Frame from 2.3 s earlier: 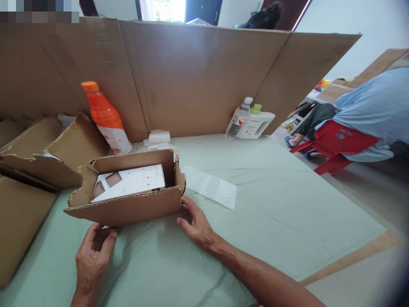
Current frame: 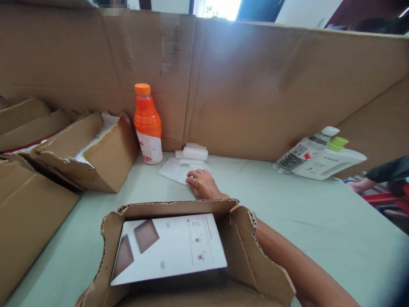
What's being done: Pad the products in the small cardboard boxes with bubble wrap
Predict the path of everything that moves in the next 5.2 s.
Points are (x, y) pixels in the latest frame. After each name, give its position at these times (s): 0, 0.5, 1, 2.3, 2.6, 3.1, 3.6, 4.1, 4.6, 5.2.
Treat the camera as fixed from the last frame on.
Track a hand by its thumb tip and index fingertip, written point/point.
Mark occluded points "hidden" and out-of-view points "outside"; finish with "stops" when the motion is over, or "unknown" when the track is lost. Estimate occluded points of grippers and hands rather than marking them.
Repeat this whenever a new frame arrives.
small cardboard box with white product: hidden hidden (148, 244) (147, 245) (147, 246) (150, 246) (153, 243) (159, 243) (184, 257) (188, 248)
bubble wrap sheet: (181, 171) (212, 177) (238, 204) (244, 212) (241, 205) (279, 219) (279, 219) (279, 219) (279, 219) (273, 213)
bubble wrap strip: (274, 263) (274, 263) (274, 263) (274, 263) (274, 263) (273, 261) (247, 220) (207, 177) (234, 202) (234, 202)
right hand: (189, 182)/(185, 185) (237, 180)/(233, 181) (280, 223)/(276, 209) (298, 280)/(284, 255) (288, 241)/(276, 231) (286, 289)/(275, 267) (227, 223)/(216, 220) (202, 184)/(193, 180) (248, 243)/(223, 228) (289, 256)/(277, 239)

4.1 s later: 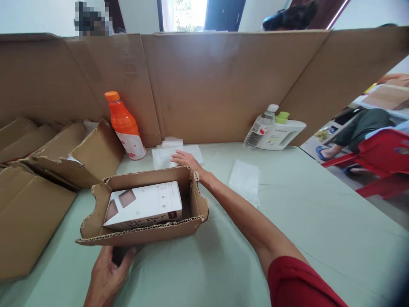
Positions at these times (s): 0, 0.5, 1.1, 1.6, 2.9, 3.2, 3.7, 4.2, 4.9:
small cardboard box with white product: (144, 210) (155, 206) (157, 201) stops
bubble wrap sheet: (245, 182) (245, 182) (241, 181) (225, 257) (187, 287) (174, 297) (173, 301) (171, 300) (174, 282)
left hand: (131, 244)/(123, 239) (139, 233)/(132, 230) (129, 277)/(124, 254) outside/(187, 298) (146, 294)/(155, 276) (135, 274)/(130, 246) outside outside outside/(126, 287)
right hand: (177, 165)/(170, 163) (201, 193)/(190, 190) (246, 206)/(238, 196) (250, 300)/(238, 299) (220, 264)/(214, 244) outside outside outside outside

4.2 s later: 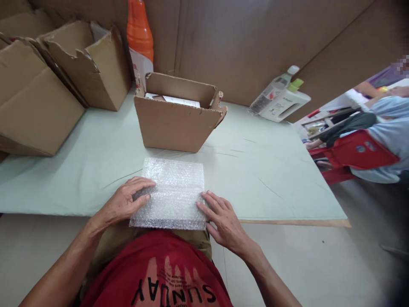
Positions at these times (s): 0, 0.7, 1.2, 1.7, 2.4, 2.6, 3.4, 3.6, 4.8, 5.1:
bubble wrap sheet: (171, 194) (173, 183) (174, 180) (174, 180) (174, 183) (174, 184) (154, 195) (153, 189) (147, 189) (144, 189)
left hand: (150, 194)/(156, 186) (143, 183)/(145, 173) (142, 179)/(142, 166) (141, 180)/(142, 166) (143, 179)/(142, 162) (144, 177)/(149, 156) (127, 207)/(149, 188) (133, 226)/(153, 208) (141, 201)/(143, 190) (139, 210)/(137, 191)
right hand: (209, 219)/(195, 205) (207, 191)/(204, 194) (201, 179)/(202, 174) (198, 176)/(199, 171) (205, 180)/(203, 168) (206, 185)/(200, 172) (156, 231)/(152, 232) (154, 228)/(148, 229) (169, 215)/(160, 207) (162, 208)/(151, 201)

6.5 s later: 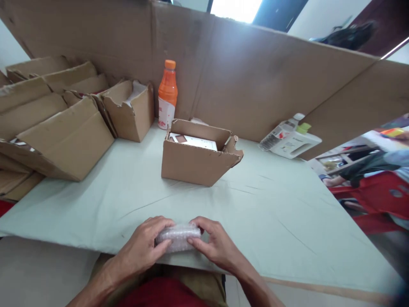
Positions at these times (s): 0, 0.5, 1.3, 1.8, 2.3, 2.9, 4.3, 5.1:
small cardboard box with white product: (198, 154) (202, 155) (200, 152) (198, 155) (158, 159) (104, 144) (101, 141) (101, 141)
bubble wrap sheet: (178, 236) (237, 139) (113, 112) stops
left hand: (165, 235)/(175, 225) (181, 152)/(191, 141) (171, 156)/(170, 132) (174, 167)/(169, 150) (137, 193)/(122, 175) (118, 186)/(96, 168) (124, 202)/(126, 194) (69, 214)/(54, 207)
right hand: (191, 235)/(191, 232) (245, 133)/(250, 136) (247, 141)/(241, 139) (219, 173)/(221, 163) (181, 164)/(183, 159) (137, 152)/(138, 141) (118, 247)/(119, 222) (121, 253)/(117, 229)

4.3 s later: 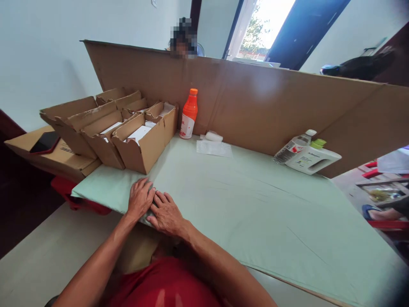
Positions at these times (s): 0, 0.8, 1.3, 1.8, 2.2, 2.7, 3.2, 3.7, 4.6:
bubble wrap sheet: (150, 125) (150, 125) (150, 125) (150, 125) (154, 123) (155, 126) (165, 118) (177, 108) (195, 139)
left hand: (152, 187)/(153, 184) (115, 191)/(106, 185) (161, 185)/(166, 183) (173, 168)/(179, 163) (172, 167)/(177, 162) (172, 168)/(178, 165) (174, 168)/(179, 166) (174, 168)/(178, 167) (171, 165)/(167, 157)
right hand: (146, 219)/(147, 202) (148, 224)/(146, 206) (158, 220)/(152, 218) (157, 117)/(156, 120) (156, 117)/(157, 120) (153, 119)/(153, 121) unknown

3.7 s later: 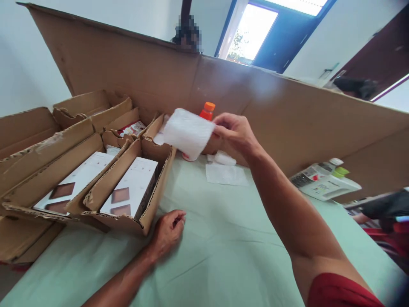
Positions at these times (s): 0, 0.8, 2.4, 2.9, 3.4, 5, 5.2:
bubble wrap sheet: (187, 133) (207, 170) (207, 170) hidden hidden hidden hidden
folded bubble wrap piece: (160, 136) (164, 136) hidden (220, 148) (220, 148) hidden hidden
folded bubble wrap piece: hidden hidden (131, 129) (132, 128) (129, 120) (207, 150) hidden
folded bubble wrap piece: (113, 150) (113, 150) (113, 150) (113, 150) (113, 150) (121, 153) (113, 139)
left hand: (182, 221)/(187, 215) (176, 213)/(168, 194) unknown
right hand: (210, 129)/(206, 131) (163, 136)/(163, 131) (141, 131)/(141, 128) (146, 138)/(142, 132) (142, 120)/(142, 118) (113, 143)/(110, 145) (123, 127)/(120, 130)

